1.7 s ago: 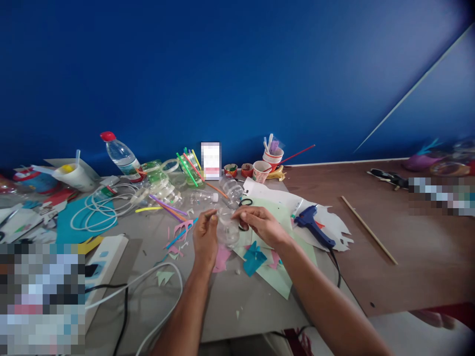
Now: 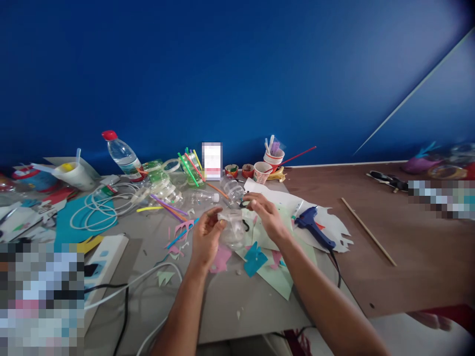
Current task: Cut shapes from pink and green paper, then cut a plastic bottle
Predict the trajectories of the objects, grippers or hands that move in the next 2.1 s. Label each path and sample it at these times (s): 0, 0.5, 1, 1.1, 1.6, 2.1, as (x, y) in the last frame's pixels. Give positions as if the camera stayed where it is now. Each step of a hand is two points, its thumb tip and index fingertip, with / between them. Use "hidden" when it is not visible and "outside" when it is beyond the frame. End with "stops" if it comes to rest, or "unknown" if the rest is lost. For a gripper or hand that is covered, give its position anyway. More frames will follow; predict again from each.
cut clear plastic bottle piece: (232, 227) (232, 222) (233, 220) (231, 220) (230, 219) (235, 217)
left hand: (227, 220)/(222, 210) (227, 220)/(226, 208) (227, 223)/(230, 214) (224, 221)/(225, 213) (222, 219)/(225, 218) (227, 228)/(230, 228)
right hand: (250, 203)/(241, 202) (237, 221)/(232, 224) (236, 217)/(233, 221) (234, 218)/(232, 222) (233, 224)/(228, 229) (236, 218)/(235, 225)

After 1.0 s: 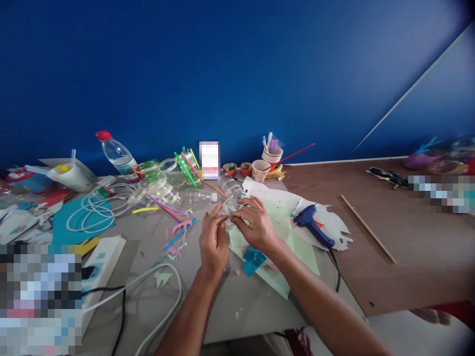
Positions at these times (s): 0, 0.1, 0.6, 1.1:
left hand: (224, 223)/(227, 214) (221, 221)/(222, 213) (220, 219)/(222, 218) (225, 228)/(227, 228)

